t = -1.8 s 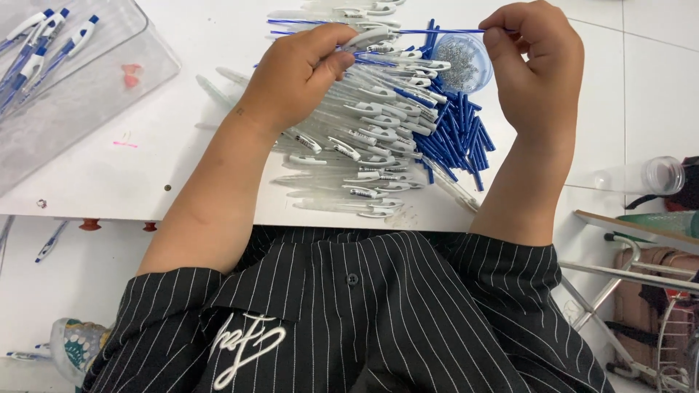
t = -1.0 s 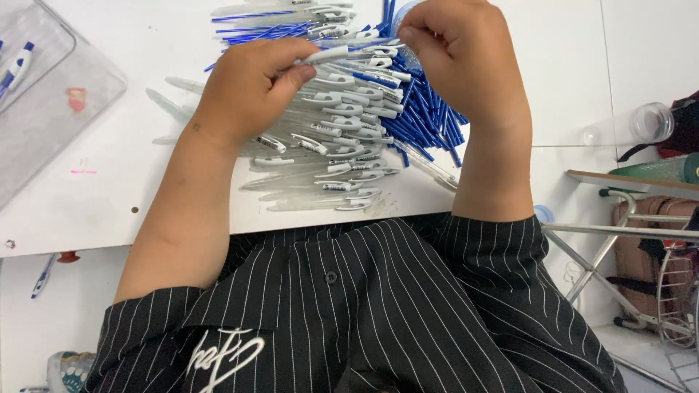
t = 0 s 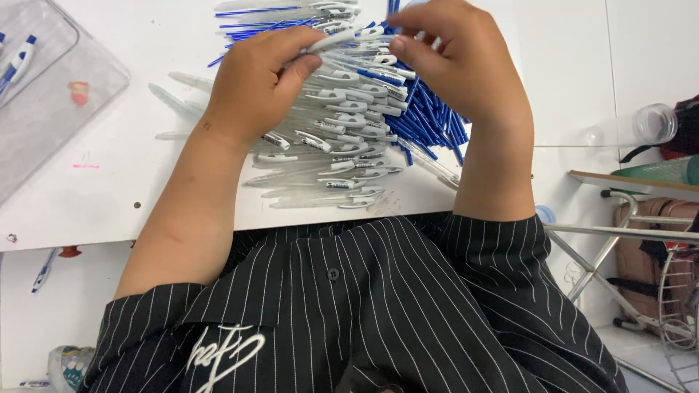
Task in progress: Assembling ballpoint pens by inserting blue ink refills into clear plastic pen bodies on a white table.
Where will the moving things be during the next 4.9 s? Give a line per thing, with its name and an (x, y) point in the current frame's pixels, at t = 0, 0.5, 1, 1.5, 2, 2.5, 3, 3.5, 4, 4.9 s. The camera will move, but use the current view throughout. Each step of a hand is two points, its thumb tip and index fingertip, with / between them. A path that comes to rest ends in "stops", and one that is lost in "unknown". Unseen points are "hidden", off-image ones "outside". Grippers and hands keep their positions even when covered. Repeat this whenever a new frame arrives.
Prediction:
clear pen body with white clip: (325, 44) (331, 45) (338, 50) (335, 50) (330, 48) (327, 48) (336, 60) (334, 55) (334, 59) (18, 66)
blue plastic pen plunger: hidden hidden hidden (429, 87) (428, 57) (377, 41) (373, 52) (369, 47) (253, 47) (28, 46)
left hand: (314, 59)/(330, 44) (316, 60)/(326, 41) (320, 65)/(330, 46) (319, 63)/(329, 48) (320, 63)/(331, 56) (317, 63)/(326, 61) (328, 76)/(335, 63) stops
right hand: (393, 46)/(388, 33) (394, 71)/(386, 71) (427, 94)/(406, 82) (427, 96)/(411, 83) (439, 59)/(435, 56) (407, 35)/(404, 45) (388, 42)/(392, 52) (375, 37)/(373, 52) (375, 49)/(373, 57) (475, 32)/(471, 33)

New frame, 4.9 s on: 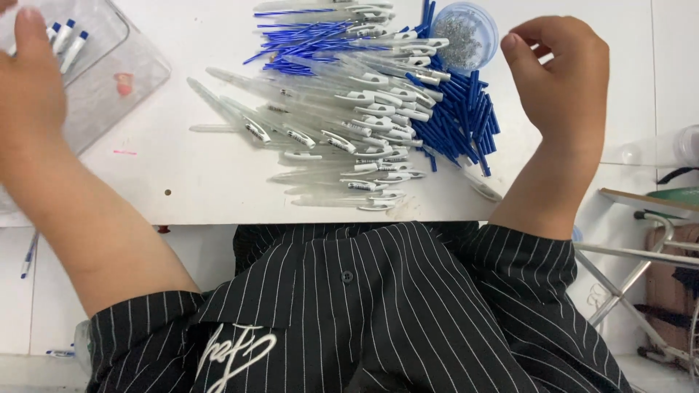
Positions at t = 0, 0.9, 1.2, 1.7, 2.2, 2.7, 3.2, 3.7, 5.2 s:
clear pen body with white clip: hidden (358, 76) (359, 54) (354, 37) (358, 47) (355, 44) (355, 42) (355, 46) (357, 52)
right hand: (512, 39)/(507, 40) (486, 43)/(485, 43) (488, 46)/(485, 44) (500, 50)/(484, 52) (490, 38)/(482, 41) (484, 38)/(482, 41) (492, 26)/(491, 36) (479, 41)/(479, 39) (489, 36)/(477, 33)

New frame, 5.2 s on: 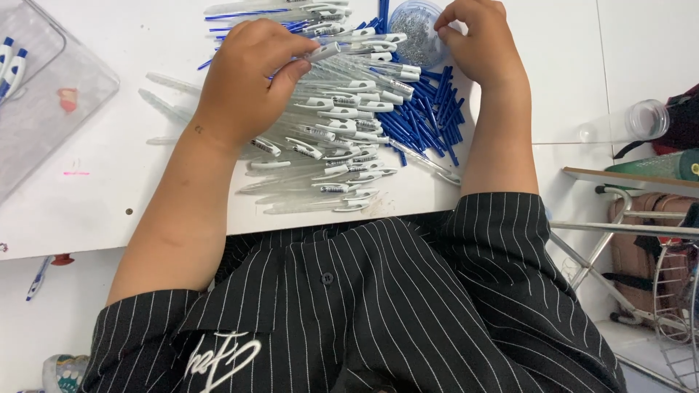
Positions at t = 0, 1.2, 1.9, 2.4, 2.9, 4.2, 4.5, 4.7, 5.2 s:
clear pen body with white clip: (317, 53) (318, 53) (325, 62) (334, 76) (299, 28) hidden hidden hidden (282, 21)
left hand: (305, 64)/(315, 47) (306, 62)/(314, 46) (323, 71)/(321, 56) (327, 81)/(327, 70) (296, 43)/(292, 30) (225, 8)/(223, 14) (232, 10)/(229, 12) unknown
right hand: (446, 30)/(435, 28) (438, 31)/(439, 36) (409, 33)/(408, 30) (369, 71)/(375, 69) (482, 75)/(477, 75) (261, 48)/(260, 40) (251, 33)/(242, 35) (261, 18)/(269, 31) outside

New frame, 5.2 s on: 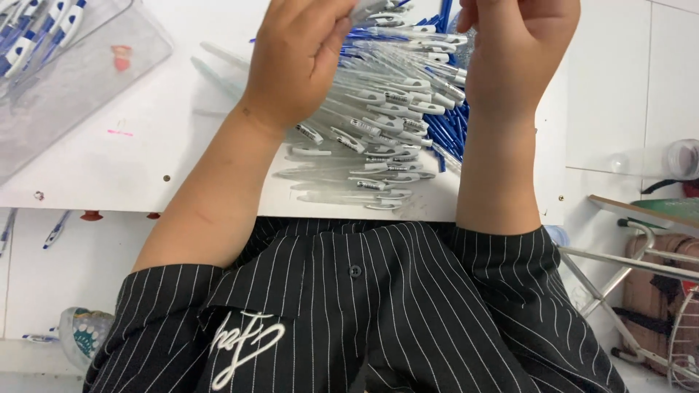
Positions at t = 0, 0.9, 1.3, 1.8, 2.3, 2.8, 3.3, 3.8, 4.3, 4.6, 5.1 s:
clear pen body with white clip: (360, 9) (354, 25) (378, 34) (382, 36) (385, 45) (387, 52) (390, 58) (392, 63) (373, 26) (301, 40) (187, 60)
blue plastic pen plunger: (530, 146) (529, 146) (529, 86) (443, 22) (441, 35) (436, 45) (428, 36) (422, 26) (415, 17) (334, 26) (215, 41)
left hand: (341, 17)/(361, 3) (352, 27)/(366, 31) (366, 40)/(379, 29) (369, 44)/(375, 29) (370, 60)/(385, 37) (370, 67)/(382, 29) (376, 73)/(382, 32) (379, 80)/(387, 46) (356, 49)/(346, 38) unknown
right hand: outside (530, 135)/(539, 147) (532, 79)/(542, 68) (472, 18)/(482, 2) (468, 24)/(458, 24) (458, 28)/(449, 53) (436, 39)/(431, 71) (448, 32)/(432, 92) (486, 16)/(458, 32) (614, 41)/(600, 55) (529, 33)/(524, 42)

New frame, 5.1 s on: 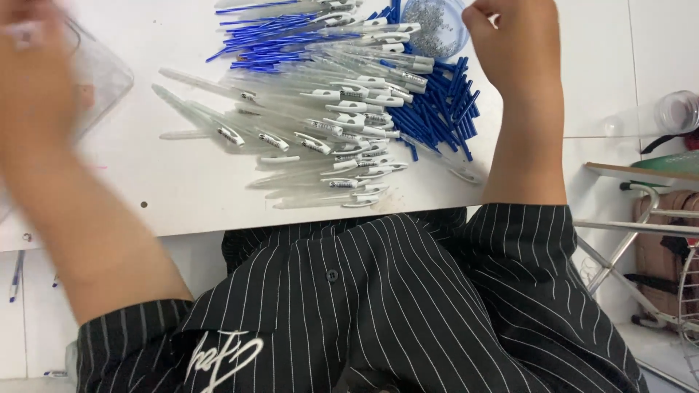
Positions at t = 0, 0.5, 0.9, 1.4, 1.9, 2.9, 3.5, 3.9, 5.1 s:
clear pen body with white clip: (144, 92) (52, 124) stops
blue plastic pen plunger: (167, 69) (72, 97) stops
clear pen body with white clip: hidden hidden hidden (287, 9) (321, 28) (299, 25) (264, 9) (297, 6) (324, 30)
thin blue ink refill: hidden hidden hidden hidden hidden hidden hidden outside (318, 36)
left hand: (48, 7)/(44, 6) (320, 37)/(336, 45) (325, 31)/(339, 43) (278, 27)/(273, 20) (301, 51)/(305, 39) (278, 43)/(288, 29) (251, 31)/(257, 6) (273, 39)/(281, 18) (302, 51)/(309, 33)
right hand: (472, 13)/(469, 22) (440, 30)/(440, 25) (445, 34)/(443, 36) (435, 28)/(440, 34) (446, 13)/(446, 14) outside/(346, 11) (288, 33)/(300, 46) outside (452, 22)/(478, 29)

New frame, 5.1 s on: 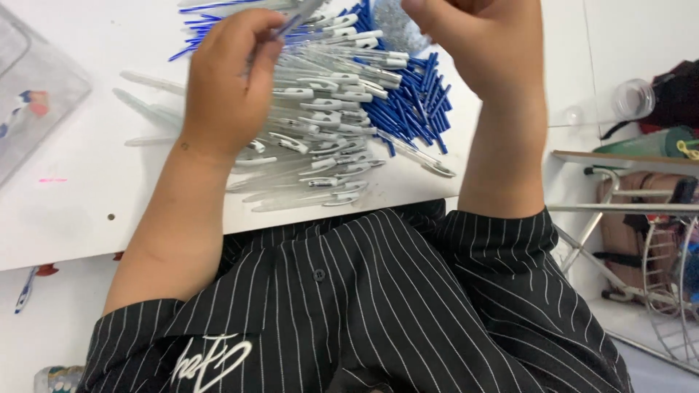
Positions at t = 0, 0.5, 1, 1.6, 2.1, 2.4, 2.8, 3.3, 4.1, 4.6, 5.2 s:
clear pen body with white clip: (297, 19) (299, 28) (313, 31) (320, 46) (328, 54) (328, 64) (340, 74) (340, 70) hidden hidden hidden
thin blue ink refill: (291, 25) (294, 33) (302, 40) (309, 55) (314, 60) (314, 68) hidden hidden hidden hidden hidden
blue plastic pen plunger: hidden hidden (446, 94) (443, 61) (392, 33) (394, 47) (378, 62) hidden hidden hidden hidden
left hand: (274, 41)/(281, 22) (275, 48)/(295, 25) (282, 56)/(300, 34) (292, 65)/(312, 45) (303, 71)/(314, 52) (308, 79)/(316, 60) (319, 87)/(327, 73) (314, 85)/(326, 115) outside unknown
right hand: (424, 10)/(451, 17) (452, 100)/(441, 85) (451, 103)/(443, 94) (448, 72)/(450, 62) (418, 39)/(412, 28) (416, 51)/(411, 37) (385, 64)/(380, 56) (375, 56)/(375, 41) (531, 22)/(522, 11) (485, 23)/(477, 17) (442, 46)/(434, 40)

